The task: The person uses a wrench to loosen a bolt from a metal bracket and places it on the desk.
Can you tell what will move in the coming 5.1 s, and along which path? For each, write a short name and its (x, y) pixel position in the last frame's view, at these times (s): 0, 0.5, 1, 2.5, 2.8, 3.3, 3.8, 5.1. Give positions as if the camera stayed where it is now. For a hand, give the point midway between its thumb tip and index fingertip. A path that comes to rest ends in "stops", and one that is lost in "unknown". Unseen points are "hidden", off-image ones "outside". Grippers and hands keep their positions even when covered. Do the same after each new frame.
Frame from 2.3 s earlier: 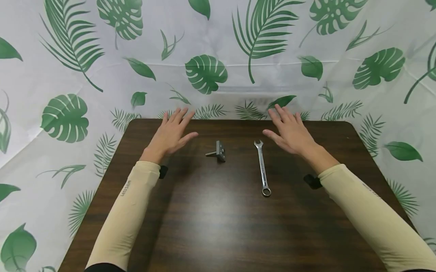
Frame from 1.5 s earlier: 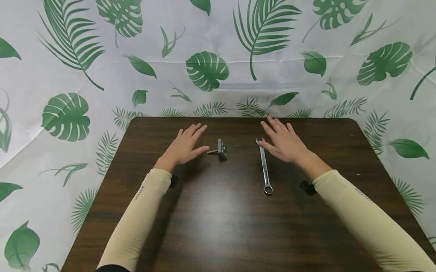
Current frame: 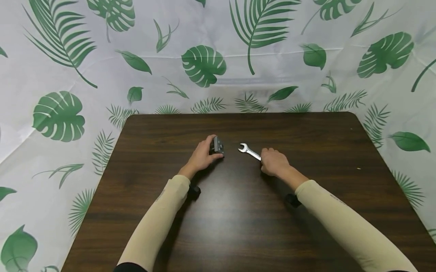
silver combination wrench: (265, 161) (266, 165) (263, 163) (248, 168) (256, 158) (255, 136) (245, 114) (270, 136)
square gray metal bracket: (218, 145) (217, 143) (216, 142) (219, 141) (220, 141) (224, 144) stops
silver hex bolt: (221, 146) (220, 143) (218, 142) (222, 141) (223, 142) (226, 144) stops
right hand: (267, 163) (262, 162) (254, 156) (236, 161) (241, 152) (250, 138) (241, 123) (258, 134)

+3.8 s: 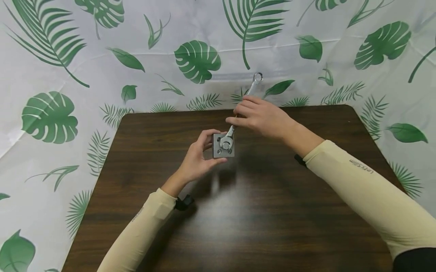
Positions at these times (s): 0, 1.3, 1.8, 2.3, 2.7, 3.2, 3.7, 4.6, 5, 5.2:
silver combination wrench: (240, 110) (266, 133) (247, 172) (240, 177) (238, 177) (240, 173) (245, 164) (249, 116) (234, 102) (224, 100)
square gray metal bracket: (223, 145) (222, 143) (220, 137) (220, 137) (219, 137) (220, 138) (220, 137) (223, 140) (225, 141) (226, 143)
silver hex bolt: (226, 145) (224, 143) (223, 136) (222, 136) (222, 136) (223, 138) (222, 137) (225, 139) (227, 141) (228, 142)
left hand: (225, 147) (224, 144) (223, 139) (222, 138) (221, 138) (222, 139) (222, 139) (225, 141) (226, 143) (227, 144)
right hand: (237, 120) (254, 130) (240, 163) (233, 167) (232, 168) (233, 166) (238, 159) (244, 120) (230, 113) (225, 111)

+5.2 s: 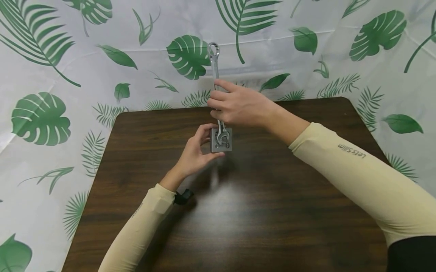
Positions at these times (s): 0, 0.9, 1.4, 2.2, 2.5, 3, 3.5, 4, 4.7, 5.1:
silver combination wrench: (218, 97) (211, 96) (257, 115) (259, 152) (252, 156) (245, 162) (238, 165) (235, 165) (251, 134) (248, 114)
square gray metal bracket: (221, 140) (220, 140) (219, 139) (213, 132) (214, 132) stops
silver hex bolt: (223, 139) (222, 140) (221, 138) (215, 132) (216, 132) (217, 131) (217, 131) (217, 131) (215, 131) (219, 133)
left hand: (223, 141) (222, 141) (220, 140) (216, 134) stops
right hand: (219, 108) (217, 105) (246, 114) (248, 148) (242, 152) (237, 158) (232, 161) (228, 159) (243, 133) (245, 116)

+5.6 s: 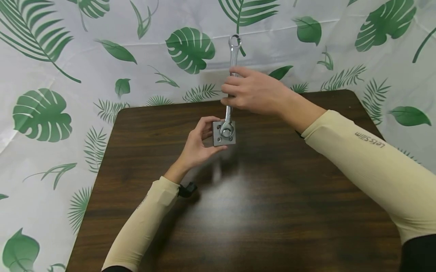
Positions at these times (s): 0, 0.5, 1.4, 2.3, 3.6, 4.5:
silver combination wrench: (231, 88) (207, 98) (236, 89) (255, 106) (268, 143) (246, 156)
square gray metal bracket: (224, 133) (227, 136) (229, 133) (228, 131) (220, 125) (221, 125)
right hand: (230, 98) (215, 104) (234, 95) (248, 112) (263, 146) (243, 157)

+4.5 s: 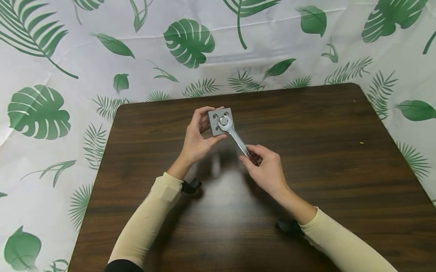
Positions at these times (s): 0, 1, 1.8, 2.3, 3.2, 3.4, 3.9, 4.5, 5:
silver combination wrench: (247, 153) (262, 123) (241, 87) (209, 92) (221, 78) (244, 91) (266, 135) (255, 152) (258, 143)
square gray metal bracket: (221, 122) (222, 126) (227, 130) (229, 133) (224, 131) (223, 129) (222, 127) (220, 124) (219, 125)
silver hex bolt: (223, 121) (224, 125) (229, 131) (231, 132) (226, 131) (225, 129) (225, 126) (223, 124) (222, 124)
left hand: (223, 123) (223, 128) (228, 132) (229, 133) (226, 132) (224, 132) (223, 129) (222, 125) (220, 126)
right hand: (243, 154) (259, 122) (240, 89) (212, 96) (218, 79) (242, 88) (260, 134) (251, 150) (254, 140)

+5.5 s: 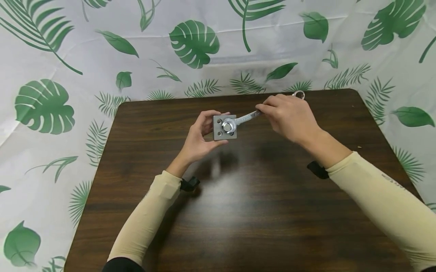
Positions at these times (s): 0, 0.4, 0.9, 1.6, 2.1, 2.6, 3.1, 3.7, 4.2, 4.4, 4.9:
silver combination wrench: (264, 110) (253, 91) (231, 87) (230, 84) (267, 101) (275, 144) (276, 159) (275, 163) stops
right hand: (263, 108) (251, 92) (230, 89) (227, 87) (267, 97) (273, 144) (276, 156) (275, 159) (274, 150) (267, 138) (236, 125)

